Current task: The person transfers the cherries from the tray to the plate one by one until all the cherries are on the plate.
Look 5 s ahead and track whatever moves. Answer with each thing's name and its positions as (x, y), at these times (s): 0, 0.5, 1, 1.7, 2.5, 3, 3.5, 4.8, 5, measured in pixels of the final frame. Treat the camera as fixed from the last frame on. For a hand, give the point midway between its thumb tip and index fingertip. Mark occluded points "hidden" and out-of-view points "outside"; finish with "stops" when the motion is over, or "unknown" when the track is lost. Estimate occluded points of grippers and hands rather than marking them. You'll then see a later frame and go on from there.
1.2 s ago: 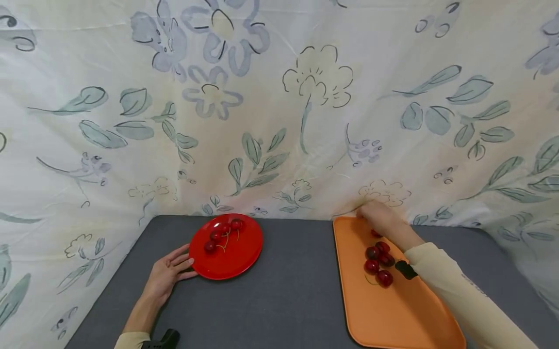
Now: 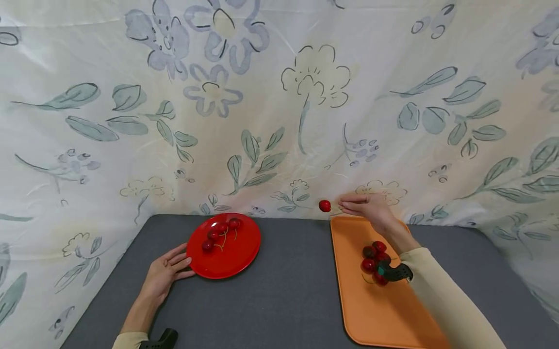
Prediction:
red cherry: (325, 206) (305, 201) (279, 224) (246, 225) (229, 233) stops
right hand: (347, 201) (325, 202) (297, 222) (260, 224) (242, 229) (243, 227) (253, 215) (310, 224) (330, 223)

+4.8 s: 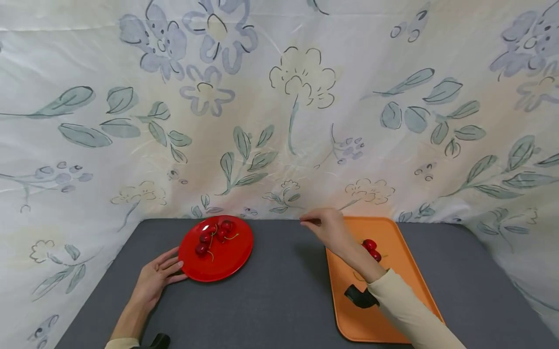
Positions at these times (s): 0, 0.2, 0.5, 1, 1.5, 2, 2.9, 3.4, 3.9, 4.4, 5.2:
red cherry: (369, 245) (369, 245) (369, 245) (369, 245) (369, 245) (369, 245) (355, 222) (337, 216) (314, 217) (284, 220) (235, 234)
right hand: (301, 223) (321, 221) (364, 224) (390, 258) (386, 261) (389, 252) (371, 237) (351, 232) (327, 232) (296, 234) (246, 245)

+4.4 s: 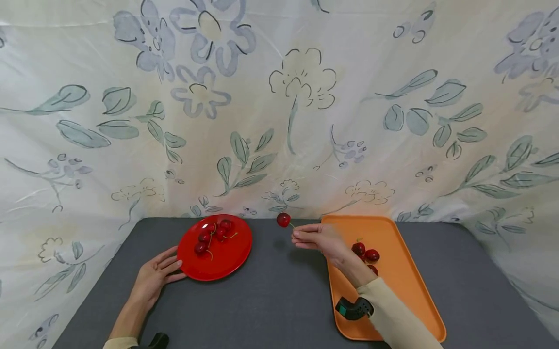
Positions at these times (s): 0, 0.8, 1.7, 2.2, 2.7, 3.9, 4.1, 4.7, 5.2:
red cherry: (283, 220) (234, 233) (215, 239) (213, 240) stops
right hand: (296, 234) (246, 244) (220, 248) (223, 249) (227, 247) (297, 230) (321, 228) (359, 241) (362, 240)

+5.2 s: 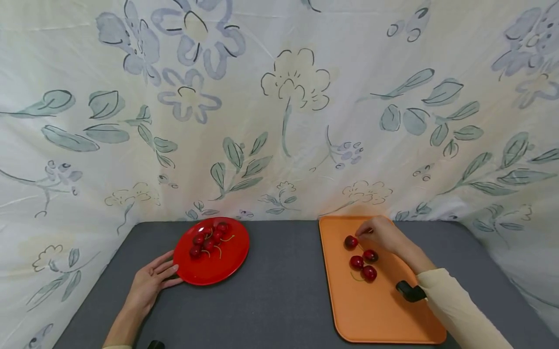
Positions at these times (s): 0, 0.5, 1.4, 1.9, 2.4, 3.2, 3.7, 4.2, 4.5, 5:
red cherry: (351, 242) (345, 229) (329, 207) (298, 206) (262, 214) (228, 231) (227, 236) stops
right hand: (360, 239) (358, 232) (342, 215) (310, 215) (271, 225) (235, 238) (233, 241) (237, 239) (243, 231) (294, 219)

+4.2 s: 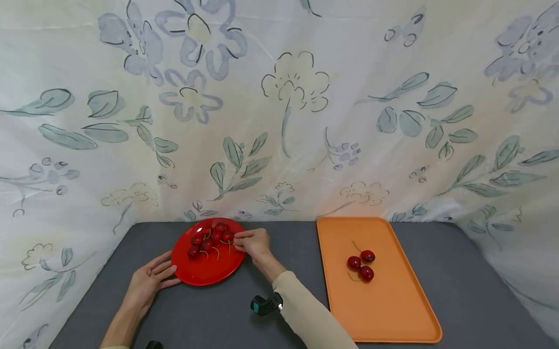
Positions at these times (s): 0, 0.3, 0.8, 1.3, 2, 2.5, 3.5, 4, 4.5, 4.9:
red cherry: (368, 256) (368, 256) (368, 256) (368, 256) (368, 256) (359, 254) (336, 235) (307, 224) (279, 226) (254, 234)
right hand: (236, 238) (242, 231) (293, 219) (344, 228) (355, 248) (360, 238) (353, 221) (328, 215) (298, 217) (273, 227)

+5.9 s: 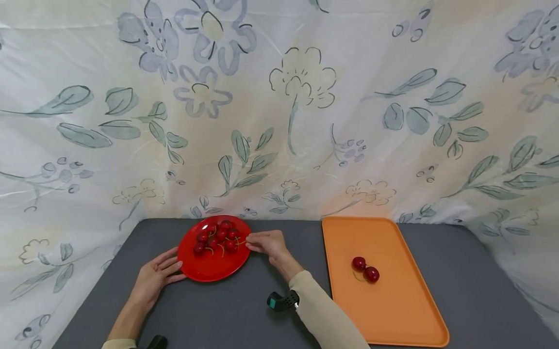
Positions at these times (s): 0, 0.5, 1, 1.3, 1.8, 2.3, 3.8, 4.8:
right hand: (249, 237) (248, 237) (253, 234) (258, 230) (273, 229) (289, 245) (355, 279) (359, 277)

